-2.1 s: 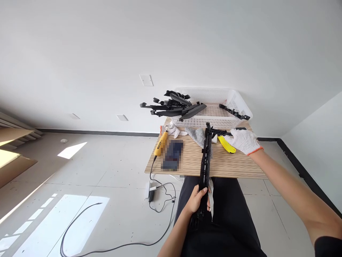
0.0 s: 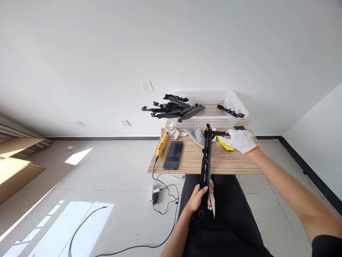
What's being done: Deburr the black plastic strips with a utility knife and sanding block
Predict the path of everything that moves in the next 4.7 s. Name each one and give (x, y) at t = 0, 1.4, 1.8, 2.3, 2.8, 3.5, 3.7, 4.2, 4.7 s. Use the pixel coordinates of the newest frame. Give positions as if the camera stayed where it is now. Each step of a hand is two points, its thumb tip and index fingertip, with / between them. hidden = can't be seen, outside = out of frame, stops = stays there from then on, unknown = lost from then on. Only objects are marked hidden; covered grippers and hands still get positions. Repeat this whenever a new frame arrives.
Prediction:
long black plastic strip: (206, 170) (211, 168) (221, 153) (213, 155) (216, 157) (214, 157) (210, 154) (213, 148) (215, 145)
black caliper: (227, 134) (236, 140) (227, 140) (234, 143) (232, 146) (234, 145) (231, 149) (226, 155) (229, 149)
left hand: (208, 185)/(211, 189) (214, 190)/(217, 196) (224, 205)/(223, 192) (217, 190)/(217, 185) (218, 194)/(218, 184) (217, 191)/(217, 187) (216, 186)/(216, 179) (218, 181)/(218, 173) (216, 185)/(212, 170)
right hand: (222, 137)/(232, 136) (230, 143)/(231, 142) (218, 144)/(220, 140) (235, 146)/(239, 133) (239, 147)/(236, 136) (235, 148)/(238, 134) (234, 151)/(234, 140) (232, 156)/(229, 143) (234, 150)/(232, 142)

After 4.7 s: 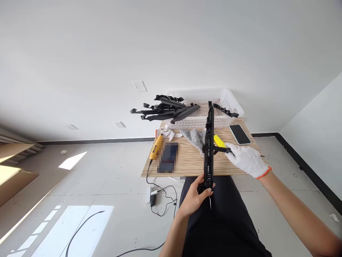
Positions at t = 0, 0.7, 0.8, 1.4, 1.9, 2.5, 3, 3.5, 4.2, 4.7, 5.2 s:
long black plastic strip: (209, 146) (204, 141) (203, 135) (204, 128) (203, 129) (202, 127) stops
black caliper: (224, 150) (229, 145) (226, 151) (219, 152) (216, 158) (212, 157) (211, 153) (210, 154) (211, 156) (212, 156) (214, 153)
left hand: (211, 188)/(207, 172) (206, 178)/(202, 167) (205, 171)/(200, 161) (203, 159)/(198, 151) stops
right hand: (229, 151)/(227, 143) (231, 151)/(231, 140) (226, 156)/(227, 144) (221, 149)/(220, 139) (220, 151)/(225, 151) (220, 155)/(222, 154) (218, 157)/(222, 154) (219, 153)/(226, 150) (223, 152)/(227, 150) (223, 153)/(227, 150) (228, 151)/(230, 149)

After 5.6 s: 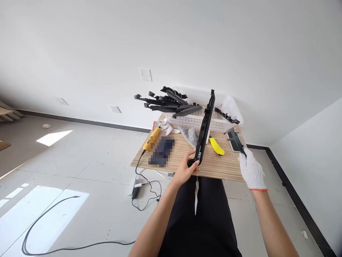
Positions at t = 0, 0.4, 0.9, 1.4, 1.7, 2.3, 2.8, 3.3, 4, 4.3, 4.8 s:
long black plastic strip: (205, 128) (205, 128) (204, 127) (205, 122) (203, 120) (202, 122) (202, 123) stops
black caliper: (238, 145) (228, 150) (228, 145) stops
yellow utility knife: (216, 146) (216, 146) (222, 142) (218, 162) (214, 164) (214, 164) (213, 164) (217, 159) stops
left hand: (199, 160)/(196, 152) (199, 160)/(196, 153) (197, 159)/(194, 154) (192, 151)/(195, 153) (197, 157)/(195, 153) (199, 162)/(196, 155) stops
right hand: (241, 154)/(243, 148) (230, 150)/(231, 144) (220, 145)/(223, 139) (217, 165)/(216, 160) (213, 167)/(213, 163) (213, 166)/(213, 161) (213, 168)/(213, 161) (215, 166)/(215, 161) (224, 149)/(229, 143) (226, 134)/(236, 133) (225, 136)/(235, 133)

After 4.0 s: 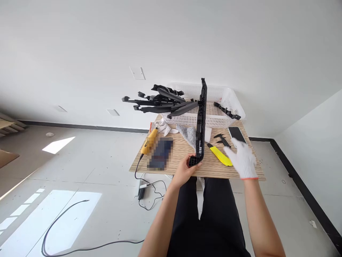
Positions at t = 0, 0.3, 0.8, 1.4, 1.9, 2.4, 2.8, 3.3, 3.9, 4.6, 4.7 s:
yellow utility knife: (220, 155) (220, 155) (220, 155) (220, 155) (220, 155) (225, 160) (218, 161) (217, 166) (217, 164) (215, 167) (218, 159)
right hand: (225, 146)/(230, 139) (227, 130)/(238, 128) (226, 131)/(236, 128) (226, 131)/(236, 128) (220, 144)/(224, 137) (223, 164)/(220, 160) (216, 167)/(216, 163) (216, 169)/(215, 166) (216, 171)/(216, 164) (215, 171)/(215, 163) (217, 167)/(217, 161)

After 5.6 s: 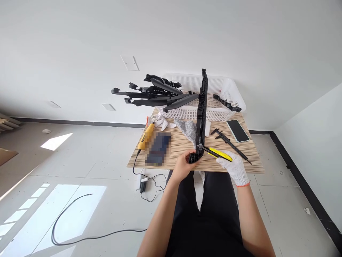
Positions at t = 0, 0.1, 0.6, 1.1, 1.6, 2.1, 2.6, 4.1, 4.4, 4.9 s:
long black plastic strip: (201, 116) (202, 116) (201, 115) (201, 115) (200, 115) (200, 119) (191, 135) (190, 140) stops
yellow utility knife: (217, 153) (214, 159) (213, 158) (213, 156) (215, 153) (222, 150) (220, 152) (213, 162) stops
left hand: (202, 160)/(199, 153) (202, 161)/(200, 153) (202, 160)/(199, 152) (202, 160)/(198, 152) (202, 161)/(198, 152) (196, 155)/(193, 154) (195, 150)/(195, 157) (190, 149)/(191, 151) (192, 149)/(193, 147) (193, 150)/(193, 146)
right hand: (216, 160)/(215, 154) (214, 163)/(213, 156) (214, 163)/(213, 155) (214, 162)/(214, 154) (215, 158)/(215, 152) (222, 154)/(221, 150) (220, 157)/(219, 153) (213, 167)/(212, 159) stops

